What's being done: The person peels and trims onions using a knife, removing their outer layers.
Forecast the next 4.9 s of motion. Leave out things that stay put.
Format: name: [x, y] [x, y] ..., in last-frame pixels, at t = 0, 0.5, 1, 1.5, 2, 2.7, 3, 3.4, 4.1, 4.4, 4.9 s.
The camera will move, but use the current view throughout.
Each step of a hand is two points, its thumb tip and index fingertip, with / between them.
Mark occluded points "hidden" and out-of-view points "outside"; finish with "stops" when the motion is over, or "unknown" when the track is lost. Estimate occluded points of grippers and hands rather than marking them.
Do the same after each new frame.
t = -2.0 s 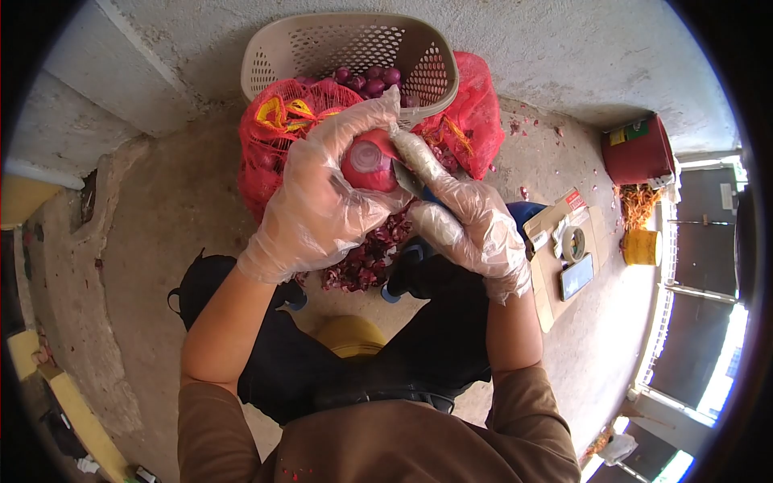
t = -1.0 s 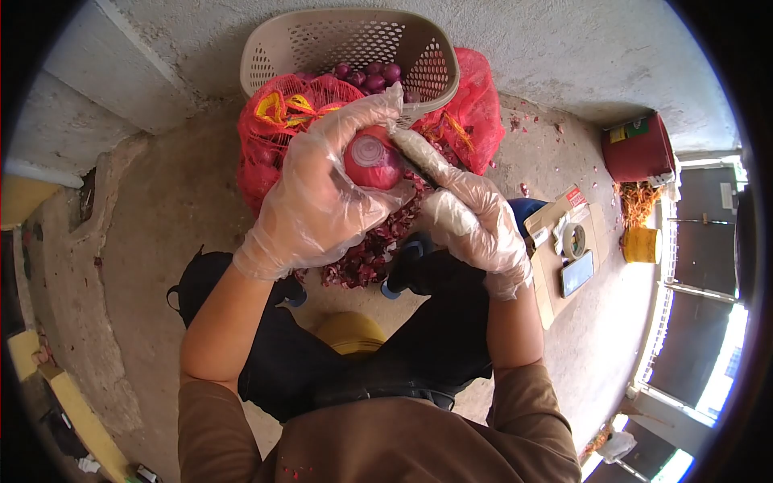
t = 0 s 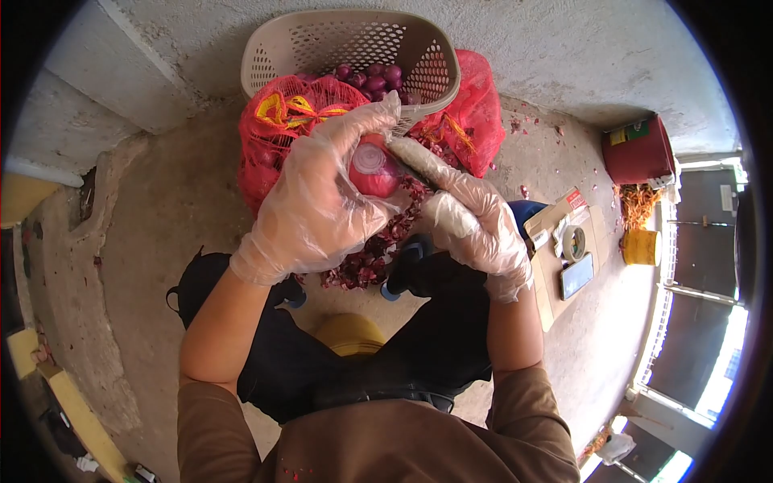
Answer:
large red onion: [373, 167] [372, 158] [369, 161] [366, 159] [372, 161] [375, 160] [372, 155] [375, 159] [365, 154] [372, 143] [371, 139]
small knife with blue handle: [432, 186] [432, 191] [422, 191] [416, 190] [434, 177] [431, 182] [439, 177] [449, 165] [434, 189] [443, 176] [446, 193]
left hand: [373, 194]/[392, 114] [386, 194]/[389, 108] [375, 194]/[389, 107] [376, 180]/[382, 103] [384, 200]/[395, 118] [390, 196]/[394, 107] [410, 181]/[387, 110] [389, 190]/[393, 109] [396, 184]/[359, 103] [390, 164]/[375, 87] [370, 150]/[373, 87]
right hand: [426, 206]/[399, 153] [428, 210]/[413, 133] [412, 211]/[399, 135] [406, 208]/[394, 135] [421, 194]/[408, 135] [422, 206]/[408, 139] [424, 194]/[413, 133] [442, 174]/[429, 116] [428, 210]/[404, 146] [435, 188]/[416, 127] [436, 199]/[430, 111]

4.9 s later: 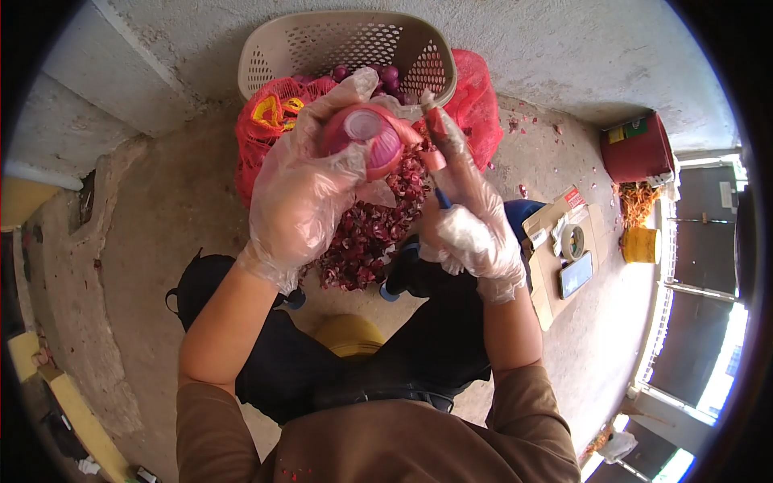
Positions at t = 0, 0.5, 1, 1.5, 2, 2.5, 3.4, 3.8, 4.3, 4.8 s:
large red onion: [364, 140] [373, 134] [390, 149] [385, 148] [386, 161] [386, 167] [386, 166] [380, 163] stops
small knife with blue handle: [440, 193] [440, 179] [468, 160] [446, 182] [460, 180] [441, 195] [463, 164] [447, 200] [438, 198] [447, 189]
left hand: [362, 151]/[365, 89] [375, 156]/[370, 89] [361, 149]/[395, 98] [363, 139]/[382, 90] [340, 130]/[387, 89] [349, 146]/[392, 89] [349, 154]/[398, 115] [337, 131]/[382, 122] [344, 127]/[400, 126] [345, 130]/[382, 118]
right hand: [429, 199]/[423, 112] [428, 185]/[412, 120] [459, 181]/[442, 114] [438, 206]/[419, 142] [454, 204]/[442, 119] [429, 223]/[414, 141] [452, 197]/[451, 112] [429, 228]/[434, 119] [417, 223]/[412, 131] [430, 209]/[416, 135]

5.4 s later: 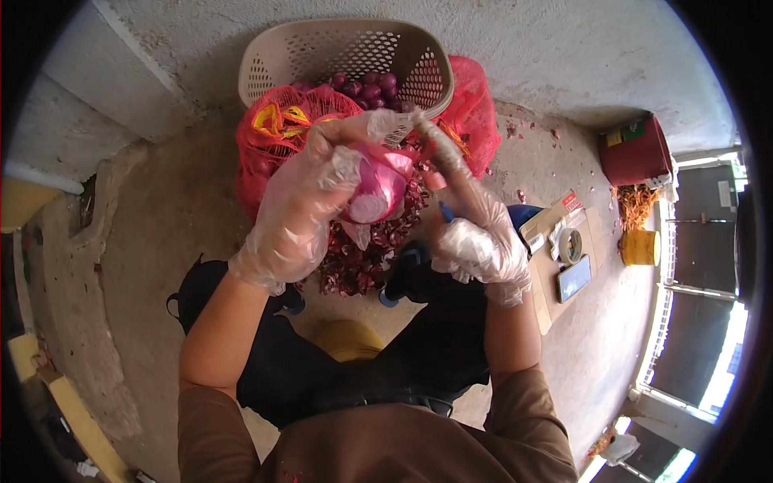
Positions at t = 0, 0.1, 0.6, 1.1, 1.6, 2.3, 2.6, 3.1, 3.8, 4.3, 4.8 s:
large red onion: [373, 186] [378, 184] [367, 169] [352, 145] [356, 144] [367, 167] [369, 170] [364, 160] [355, 145] [359, 157] [377, 157]
small knife with blue handle: [443, 208] [433, 210] [439, 176] [437, 175] [430, 187] [426, 194] [427, 192] [442, 186] [435, 189] [460, 181] [462, 189]
left hand: [347, 167]/[385, 122] [361, 182]/[401, 133] [409, 199]/[378, 119] [331, 139]/[342, 84] [341, 156]/[353, 91] [402, 198]/[383, 152] [404, 202]/[380, 157] [401, 200]/[349, 116] [323, 128]/[355, 97] [317, 114]/[372, 111] [346, 125]/[386, 119]
right hand: [439, 230]/[424, 131] [433, 235]/[408, 147] [424, 191]/[420, 127] [427, 185]/[444, 124] [417, 207]/[428, 123] [427, 214]/[408, 136] [423, 215]/[406, 137] [439, 200]/[428, 126] [417, 220]/[418, 138] [425, 207]/[441, 191] [424, 218]/[436, 192]

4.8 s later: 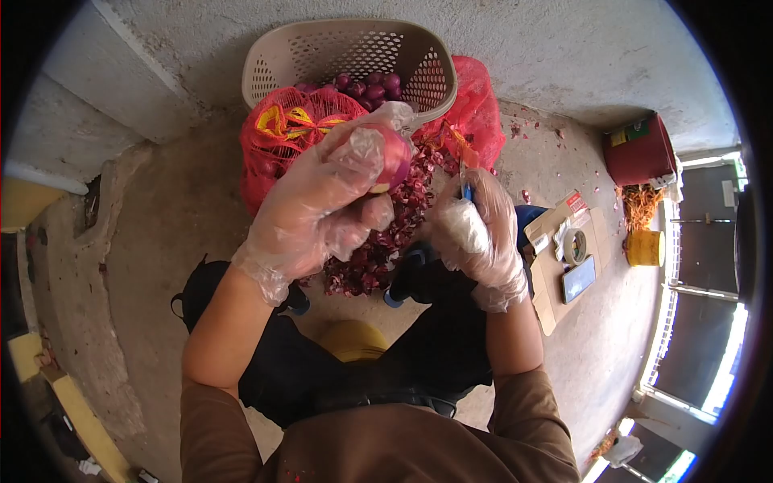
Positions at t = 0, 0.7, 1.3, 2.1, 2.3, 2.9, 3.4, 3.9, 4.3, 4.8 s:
large red onion: [379, 158] [379, 184] [382, 174] [376, 169] [380, 180] [384, 183] [376, 174] [384, 187] [374, 178] [380, 183]
small knife with blue handle: [465, 190] [429, 216] [440, 195] [454, 206] [444, 218] [445, 204] [442, 217] [464, 192] [440, 219] [440, 206]
left hand: [348, 126]/[389, 120] [350, 138]/[389, 144] [389, 207]/[403, 151] [401, 195]/[400, 133] [411, 228]/[407, 140] [407, 222]/[413, 139] [404, 212]/[409, 133] [374, 210]/[395, 153] [399, 198]/[400, 154] [396, 200]/[405, 151]
right hand: [427, 219]/[440, 193] [410, 242]/[404, 154] [424, 225]/[412, 148] [443, 226]/[440, 127] [438, 249]/[425, 147] [430, 224]/[417, 144] [432, 244]/[423, 144] [446, 214]/[434, 132] [427, 245]/[421, 141] [434, 225]/[415, 144]

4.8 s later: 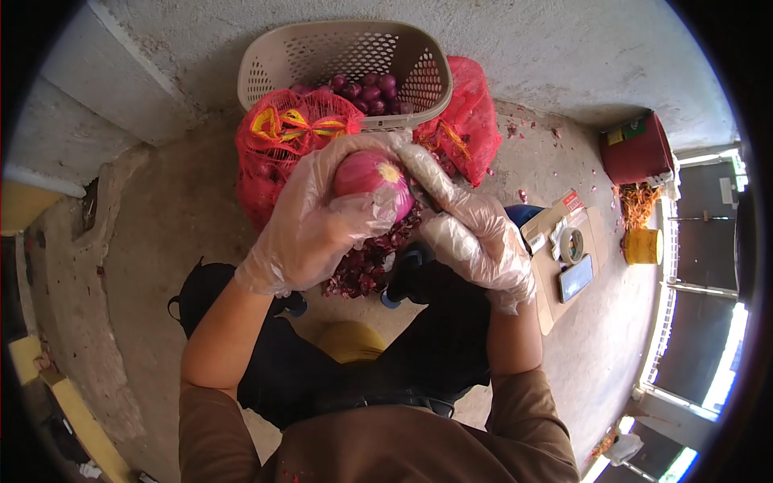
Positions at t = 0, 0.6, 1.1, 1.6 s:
small knife with blue handle: [432, 206] [426, 219] [444, 194] [423, 212]
left hand: [387, 201]/[397, 152] [341, 169]/[381, 127] [339, 170]/[391, 147] [357, 161]/[390, 134]
right hand: [426, 226]/[407, 145] [408, 244]/[419, 133] [426, 208]/[423, 129] [407, 240]/[421, 131]

